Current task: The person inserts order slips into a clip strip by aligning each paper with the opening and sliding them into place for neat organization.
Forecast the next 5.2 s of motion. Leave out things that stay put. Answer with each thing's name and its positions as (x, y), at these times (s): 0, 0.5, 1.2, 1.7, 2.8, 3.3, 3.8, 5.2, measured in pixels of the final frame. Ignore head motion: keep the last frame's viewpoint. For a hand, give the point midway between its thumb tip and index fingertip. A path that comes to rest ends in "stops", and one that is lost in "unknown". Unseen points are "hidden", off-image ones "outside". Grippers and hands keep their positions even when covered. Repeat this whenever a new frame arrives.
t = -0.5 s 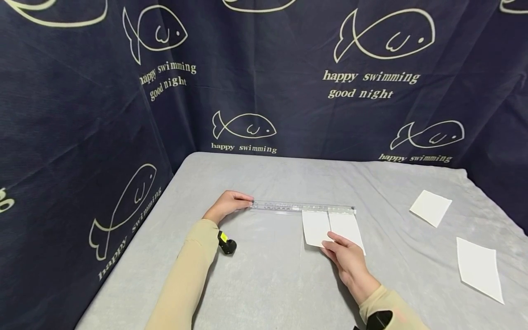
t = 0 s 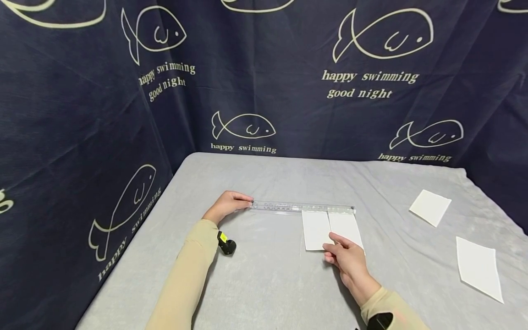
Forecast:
right hand: (332, 242) (333, 245) (342, 235) (346, 237) (368, 233) (379, 236) (386, 236) (406, 238)

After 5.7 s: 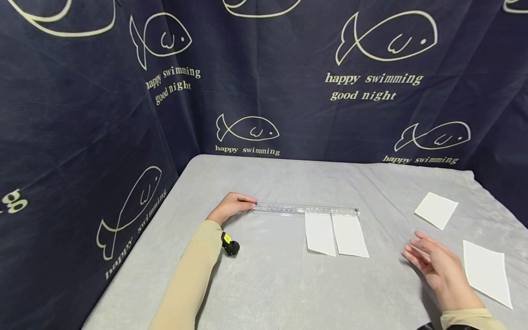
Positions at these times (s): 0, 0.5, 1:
right hand: (419, 241) (427, 243) (437, 243)

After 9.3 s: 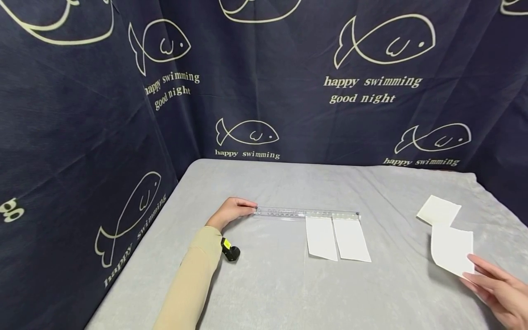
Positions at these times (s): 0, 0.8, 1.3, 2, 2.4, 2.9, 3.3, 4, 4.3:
white paper order slip: (451, 250) (437, 244) (431, 242) (419, 240) (414, 236) (407, 235) (400, 233) (391, 231) (388, 230)
right hand: (475, 267) (461, 262) (453, 260) (442, 257) (437, 254) (428, 251) (422, 249) (412, 247) (409, 244)

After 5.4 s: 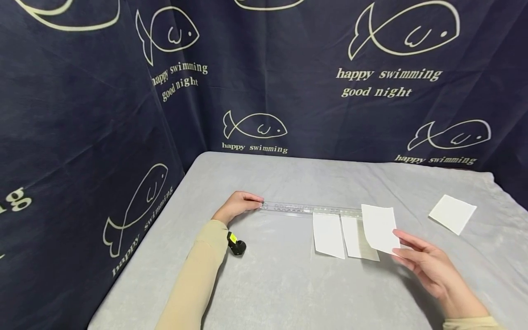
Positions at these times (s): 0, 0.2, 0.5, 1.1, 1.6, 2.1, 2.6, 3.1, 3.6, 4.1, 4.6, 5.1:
white paper order slip: (380, 228) (377, 228) (371, 228) (360, 226) (351, 224) (342, 223) (335, 224) (333, 223) (322, 222) (315, 221) (308, 222) (300, 222)
right hand: (402, 242) (399, 241) (393, 240) (382, 238) (371, 235) (362, 234) (355, 234) (351, 233) (338, 231) (332, 231) (326, 232) (318, 232)

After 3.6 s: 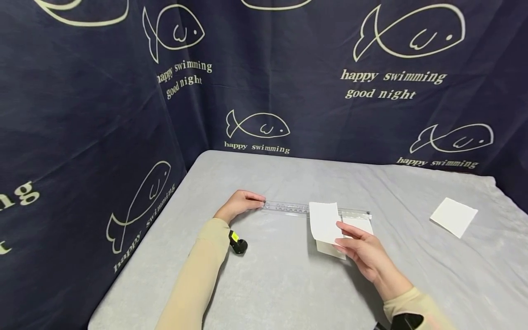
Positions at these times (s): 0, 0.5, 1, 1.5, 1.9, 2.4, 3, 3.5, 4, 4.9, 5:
white paper order slip: (325, 223) (318, 221) (310, 222) (302, 222) (298, 221) (292, 220) (283, 221) (277, 222) stops
right hand: (341, 231) (334, 231) (329, 233) (320, 232) (316, 231) (308, 231) (299, 233) (291, 233) (287, 235) (286, 231) (286, 230)

